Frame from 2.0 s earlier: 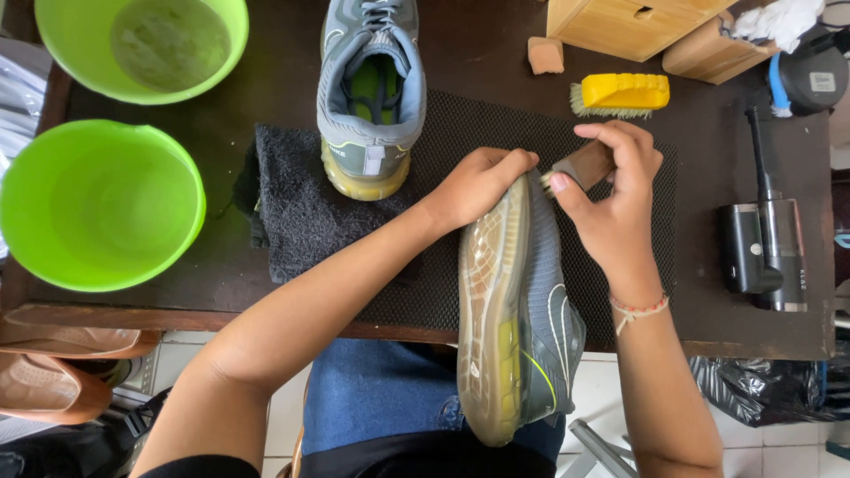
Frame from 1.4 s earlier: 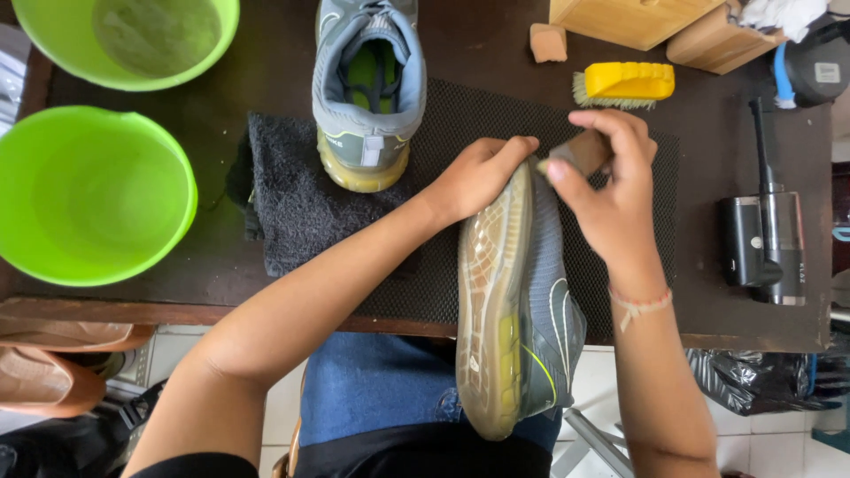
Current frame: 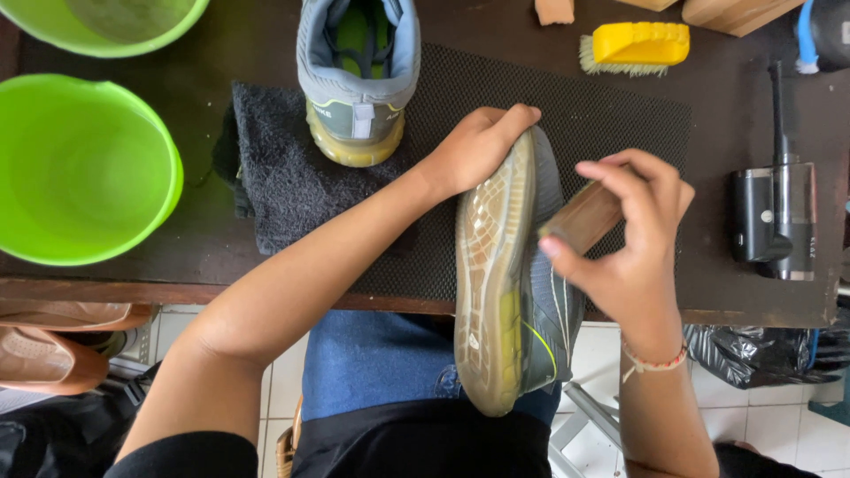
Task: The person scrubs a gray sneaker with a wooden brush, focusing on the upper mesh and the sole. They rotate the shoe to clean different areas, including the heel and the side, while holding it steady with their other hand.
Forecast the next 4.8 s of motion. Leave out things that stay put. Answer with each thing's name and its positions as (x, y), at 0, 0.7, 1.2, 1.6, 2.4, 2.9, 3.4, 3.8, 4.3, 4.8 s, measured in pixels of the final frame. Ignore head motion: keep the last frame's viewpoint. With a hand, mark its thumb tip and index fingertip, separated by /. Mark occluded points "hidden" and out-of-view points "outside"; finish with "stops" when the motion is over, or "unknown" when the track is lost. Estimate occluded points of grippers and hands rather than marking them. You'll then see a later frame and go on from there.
wooden scrub brush: (584, 218) (602, 220) (571, 272) (603, 250) (572, 315) (581, 298) (581, 297) (633, 271) (597, 221) (596, 220)
right hand: (540, 236)/(579, 170) (553, 237)/(607, 173) (518, 298)/(563, 226) (552, 271)/(603, 206) (518, 348)/(555, 275) (531, 330)/(571, 253) (535, 331)/(570, 254) (624, 306)/(643, 226) (556, 226)/(606, 196) (558, 228)/(604, 189)

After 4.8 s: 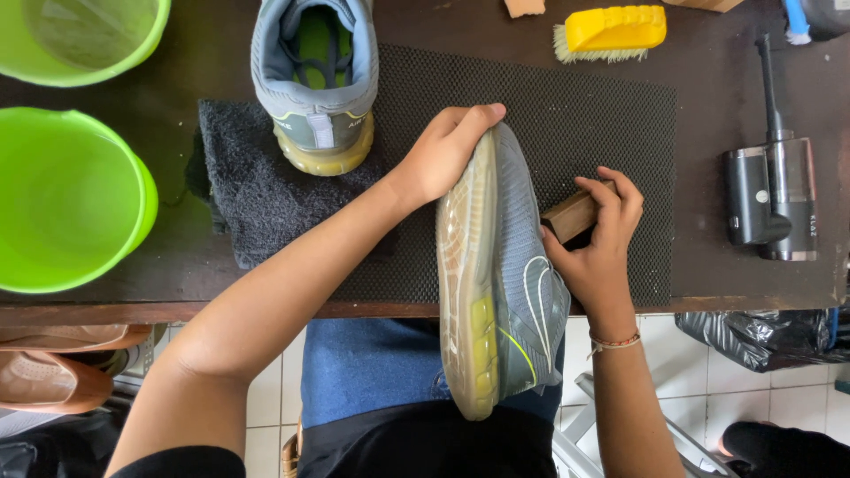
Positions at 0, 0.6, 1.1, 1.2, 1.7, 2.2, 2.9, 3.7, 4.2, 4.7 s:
gray sneaker with translucent sole: (501, 274) (497, 273) (497, 271) (498, 272) (490, 271) (490, 269) (436, 282) (493, 265) stops
wooden scrub brush: (575, 214) (573, 214) (571, 213) (572, 214) (559, 279) (567, 242) (617, 253) (562, 221) (548, 227) (561, 199)
left hand: (498, 102)/(489, 152) (500, 107)/(473, 147) (499, 108)/(472, 148) (498, 109)/(473, 150) (495, 108)/(466, 146) (496, 107)/(474, 147) (480, 95)/(472, 137) (479, 92)/(453, 133) (480, 94)/(460, 139) (481, 92)/(467, 141)
right hand: (538, 224)/(580, 182) (543, 227)/(580, 174) (541, 227)/(585, 169) (542, 228)/(589, 169) (532, 333)/(597, 237) (538, 284)/(602, 201) (626, 313)/(683, 191) (528, 267)/(628, 168) (516, 278)/(616, 173) (528, 244)/(616, 148)

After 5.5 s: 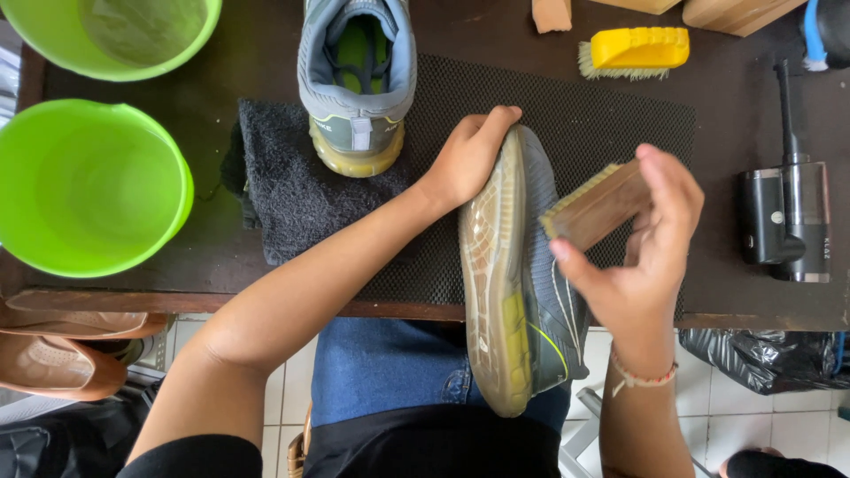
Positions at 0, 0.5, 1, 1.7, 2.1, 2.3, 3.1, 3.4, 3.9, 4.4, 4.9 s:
wooden scrub brush: (596, 206) (598, 198) (608, 176) (597, 176) (587, 173) (588, 168) (592, 128) (594, 128) (579, 167) (582, 184) (598, 180)
right hand: (559, 240)/(651, 161) (559, 232)/(644, 156) (570, 199)/(659, 130) (564, 207)/(640, 134) (557, 205)/(634, 127) (555, 203)/(635, 124) (562, 151)/(631, 83) (566, 148)/(634, 86) (551, 200)/(625, 119) (550, 216)/(623, 137) (567, 205)/(644, 139)

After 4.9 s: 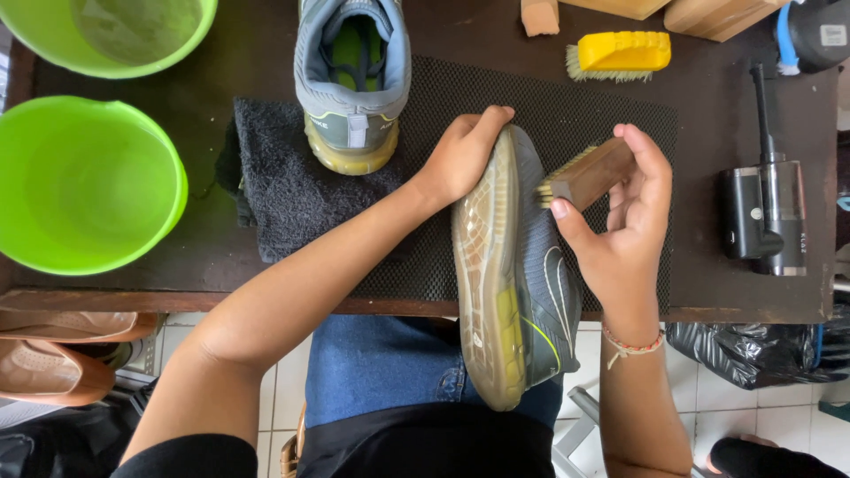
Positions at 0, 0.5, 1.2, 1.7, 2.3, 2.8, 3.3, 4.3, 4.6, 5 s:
wooden scrub brush: (587, 175) (563, 216) (585, 207) (570, 239) (570, 253) (596, 236) (563, 277) (593, 279) (595, 290) (609, 274)
right hand: (558, 200)/(630, 135) (539, 256)/(602, 168) (559, 240)/(631, 163) (545, 283)/(611, 195) (545, 294)/(615, 206) (564, 263)/(640, 197) (524, 314)/(591, 246) (558, 314)/(631, 246) (562, 322)/(636, 256) (586, 303)/(650, 242)

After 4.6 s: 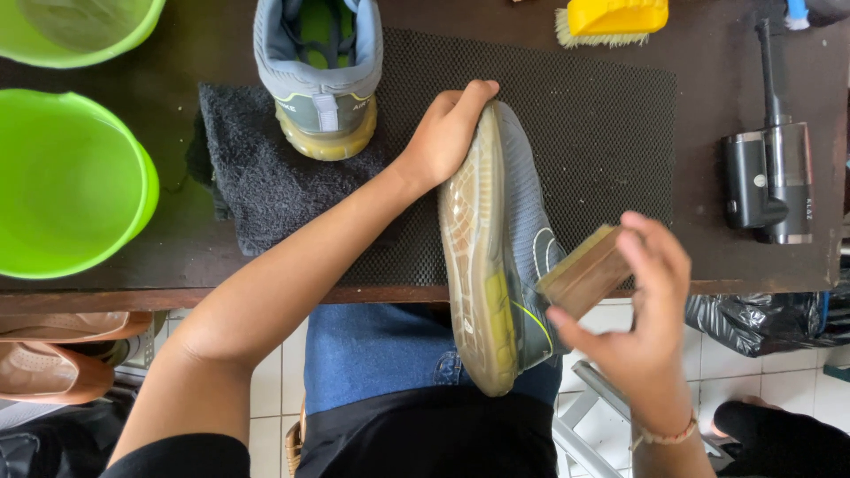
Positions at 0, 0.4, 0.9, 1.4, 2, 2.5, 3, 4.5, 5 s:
wooden scrub brush: (584, 272) (600, 254) (576, 290) (584, 264) (590, 232) (558, 263) (576, 227) (575, 203) (580, 189)
right hand: (552, 305)/(626, 234) (576, 286)/(642, 218) (554, 338)/(605, 243) (558, 303)/(613, 218) (566, 261)/(621, 194) (532, 304)/(589, 217) (547, 258)/(609, 187) (554, 240)/(628, 162) (552, 223)/(628, 152)

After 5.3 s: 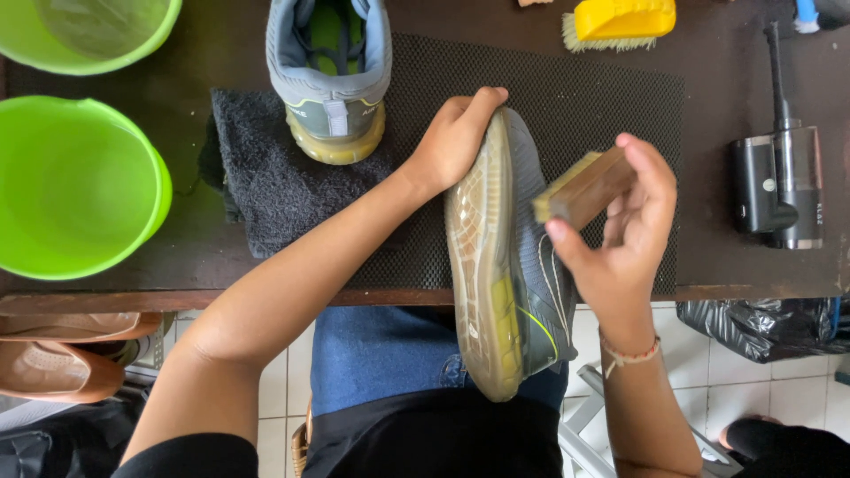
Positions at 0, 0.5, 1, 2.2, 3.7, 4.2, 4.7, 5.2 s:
wooden scrub brush: (586, 189) (553, 206) (575, 163) (570, 124) (574, 194) (554, 239) (585, 211) (550, 259)
right hand: (556, 220)/(631, 149) (524, 251)/(600, 162) (546, 192)/(613, 121) (547, 150)/(612, 81) (551, 227)/(615, 150) (530, 285)/(594, 192) (560, 242)/(628, 167) (514, 298)/(583, 223)

